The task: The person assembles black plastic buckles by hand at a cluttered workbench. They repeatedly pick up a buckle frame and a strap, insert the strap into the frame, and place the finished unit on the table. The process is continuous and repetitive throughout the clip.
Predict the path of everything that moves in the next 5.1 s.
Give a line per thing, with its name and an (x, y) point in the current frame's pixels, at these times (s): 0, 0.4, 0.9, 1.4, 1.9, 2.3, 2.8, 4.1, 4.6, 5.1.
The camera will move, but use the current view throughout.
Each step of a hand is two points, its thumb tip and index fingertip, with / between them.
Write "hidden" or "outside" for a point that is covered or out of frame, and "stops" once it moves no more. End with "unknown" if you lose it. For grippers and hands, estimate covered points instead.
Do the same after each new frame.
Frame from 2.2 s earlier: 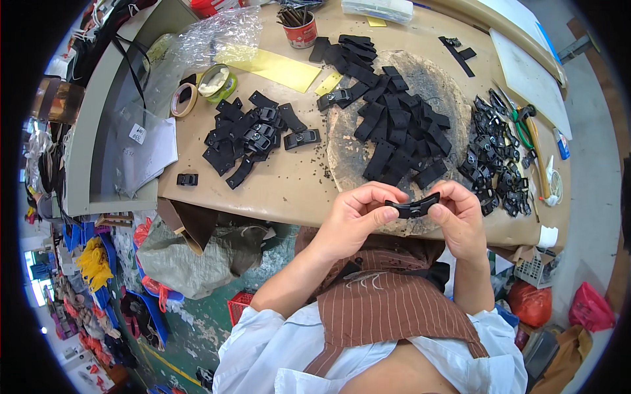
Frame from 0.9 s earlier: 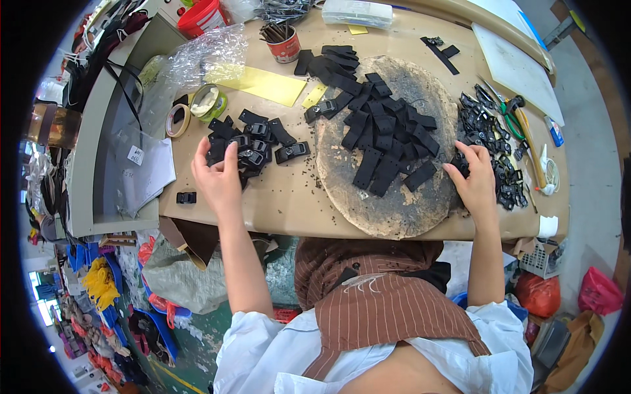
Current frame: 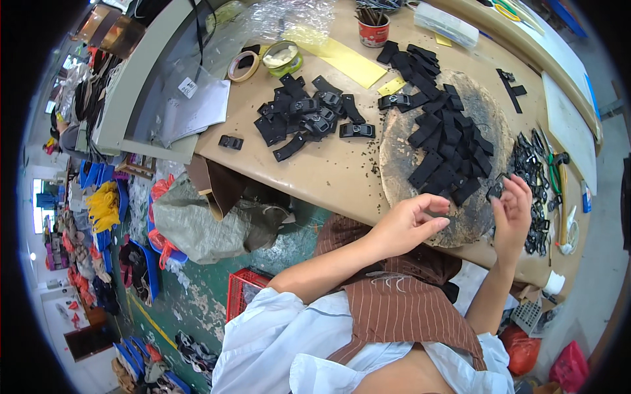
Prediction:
black plastic buckle: (497, 189) (432, 218) (429, 228) (441, 233) (426, 254) (480, 247) (447, 240) (450, 229) (443, 216) (448, 222)
black webbing strap: (439, 180) (439, 180) (439, 180) (439, 180) (439, 180) (439, 183) (442, 199) (447, 221) (440, 209) (446, 217)
left hand: (444, 220)/(448, 207) (434, 212)/(445, 209) (435, 224)/(442, 222) (432, 235)/(437, 229) (425, 251)/(429, 247) (440, 195)/(432, 180) (437, 197)/(439, 191) (440, 240)/(448, 226) (425, 211)/(430, 199) (431, 223)/(435, 212)
right hand: (493, 201)/(502, 182) (443, 235)/(449, 213) (438, 243)/(444, 231) (439, 249)/(449, 219) (428, 270)/(434, 255) (489, 261)/(494, 243) (456, 253)/(472, 238) (455, 226)/(457, 211) (458, 220)/(459, 208) (464, 225)/(463, 218)

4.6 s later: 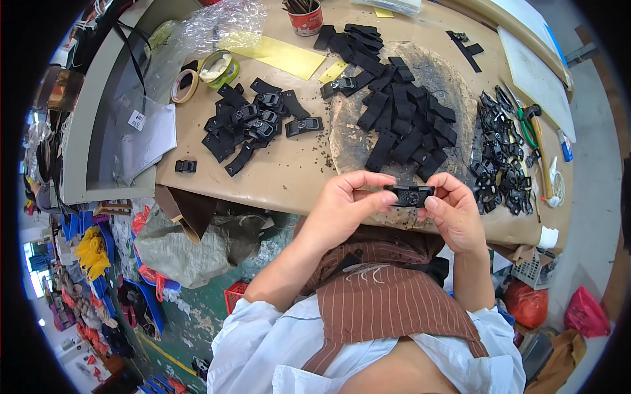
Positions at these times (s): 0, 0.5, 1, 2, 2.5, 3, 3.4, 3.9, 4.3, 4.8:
black plastic buckle: (410, 198) (416, 204) (412, 194) (398, 182) (393, 195) (242, 142) hidden hidden hidden hidden
black webbing strap: (406, 191) (414, 198) (412, 188) (404, 191) (397, 198) (242, 148) hidden hidden hidden hidden
black buckle with strap: (339, 86) (339, 86) (339, 86) (339, 86) (339, 86) (339, 86) (339, 86) (321, 84) hidden hidden
bunch of black webbing straps: (353, 44) (353, 44) (353, 44) (353, 44) (353, 44) (353, 44) (353, 44) (353, 44) (353, 44) (368, 36)
left hand: (389, 196)/(393, 182) (397, 208)/(400, 196) (387, 186)/(396, 182) (395, 191)/(394, 165) (387, 193)/(391, 184) (264, 140)/(245, 129) (289, 136)/(277, 120) (317, 96)/(311, 77) (350, 56)/(323, 36) (378, 37)/(364, 32)
right hand: (428, 199)/(427, 185) (434, 204)/(432, 196) (432, 197)/(428, 194) (405, 207)/(409, 189) (405, 206)/(406, 200) (443, 229)/(437, 213) outside outside/(440, 393) (456, 380)/(434, 380) (476, 325)/(461, 316)

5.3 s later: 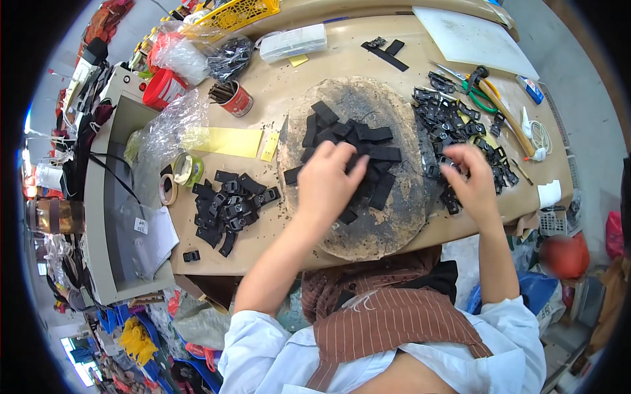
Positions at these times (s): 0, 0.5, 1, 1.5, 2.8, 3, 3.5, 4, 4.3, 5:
bunch of black webbing straps: (345, 161) (333, 184) (333, 184) hidden hidden hidden hidden hidden hidden hidden
black plastic buckle: (449, 165) (407, 206) (379, 271) (325, 253) (409, 244) (413, 232) (387, 246) (392, 232) (392, 250) (384, 251)
black webbing strap: hidden hidden hidden hidden hidden hidden (370, 209) (387, 221) (386, 238) (381, 245)
left hand: (361, 158)/(350, 150) (381, 249)/(372, 215) (369, 263)/(377, 256) (331, 253)/(330, 237) (368, 215)/(375, 201) (349, 181)/(357, 165) (361, 220)/(361, 207) (378, 243)/(382, 223) (381, 251)/(391, 232) (375, 250)/(382, 233)
right hand: (445, 173)/(450, 157) (419, 203)/(416, 193) (382, 280)/(369, 264) (346, 264)/(341, 256) (425, 253)/(427, 234) (433, 243)/(432, 215) (404, 256)/(405, 240) (396, 241)/(396, 225) (397, 255)/(399, 238) (389, 256)/(387, 246)

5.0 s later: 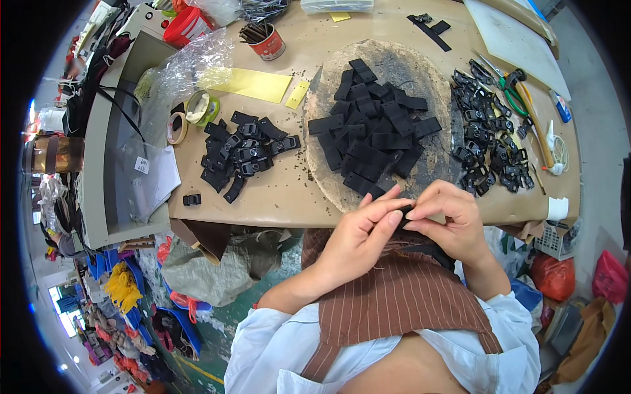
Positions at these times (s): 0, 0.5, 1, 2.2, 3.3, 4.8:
black plastic buckle: (407, 219) (409, 216) (412, 216) (396, 211) (395, 205) (368, 193)
black webbing strap: (405, 212) (406, 210) (403, 205) (393, 207) (393, 197) (368, 186)
left hand: (399, 216)/(407, 201) (397, 213)/(405, 209) (389, 204)/(399, 197) (390, 225)/(393, 202) (376, 204)/(373, 187) (333, 186)/(338, 178)
right hand: (411, 225)/(413, 215) (414, 220)/(416, 211) (421, 222)/(423, 213) (405, 215)/(406, 210) (417, 205)/(411, 192) (407, 193)/(399, 179)

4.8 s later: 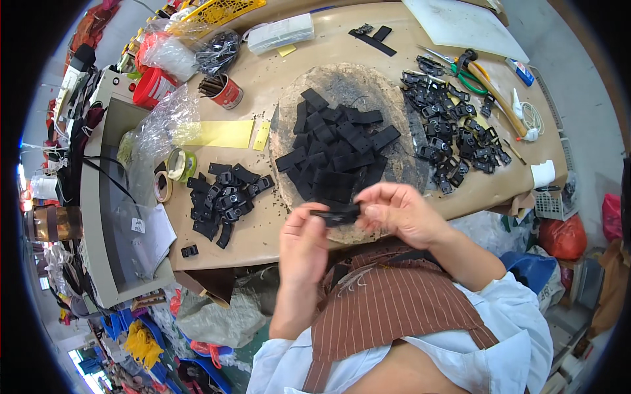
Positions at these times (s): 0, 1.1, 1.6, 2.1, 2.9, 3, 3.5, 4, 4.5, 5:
black plastic buckle: hidden (369, 228) (369, 233) (367, 217) (397, 222) (401, 222) (422, 226) (390, 226) (393, 222) (391, 227)
black webbing strap: hidden (332, 181) (332, 181) (332, 181) (332, 181) (332, 181) (346, 189) (365, 201) (383, 215) (383, 222)
left hand: (304, 217)/(308, 209) (363, 229)/(371, 212) (364, 231)/(370, 217) (358, 226)/(359, 216) (385, 267)/(386, 261) (390, 266)/(391, 259) (328, 184)/(337, 166) (364, 207)/(367, 195) (378, 233)/(384, 215) (384, 244)/(389, 221)
right hand: (374, 207)/(364, 195) (383, 238)/(367, 216) (379, 243)/(371, 228) (377, 236)/(377, 214) (406, 283)/(395, 270) (409, 281)/(400, 268) (440, 239)/(440, 209) (406, 232)/(409, 218) (400, 229)/(400, 216) (396, 235)/(394, 217)

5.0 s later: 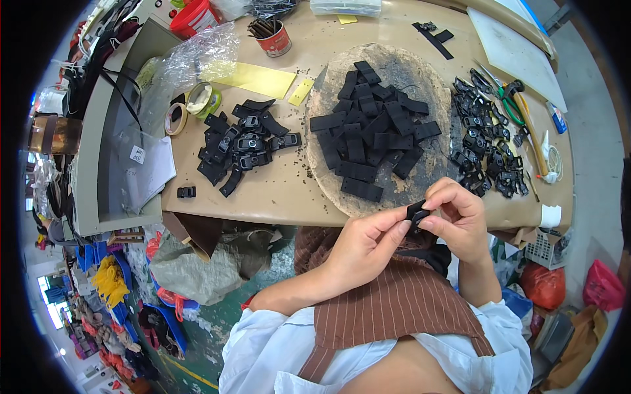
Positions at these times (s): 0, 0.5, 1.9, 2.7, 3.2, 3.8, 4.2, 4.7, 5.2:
black plastic buckle: (419, 217) (409, 214) (238, 139) hidden hidden hidden hidden hidden hidden
black webbing strap: (415, 209) (405, 208) (235, 136) hidden hidden hidden hidden hidden hidden
black plastic buckle: hidden hidden (460, 167) (399, 198) (388, 198) (402, 229) (403, 249) (446, 232) (417, 214)
left hand: (408, 232)/(417, 211) (398, 222)/(395, 207) (238, 141)/(235, 136) (387, 197)/(388, 195) (381, 198)/(378, 196) (392, 233)/(395, 225) (399, 243)/(401, 237) (387, 147)/(391, 132) (396, 185)/(404, 175)
right hand: (423, 225)/(427, 207) (424, 212)/(422, 197) (462, 174)/(457, 158) (419, 217)/(420, 194) (407, 216)/(409, 210) (414, 245)/(403, 221) (415, 257)/(412, 243) (458, 243)/(466, 211) (428, 225)/(439, 213)

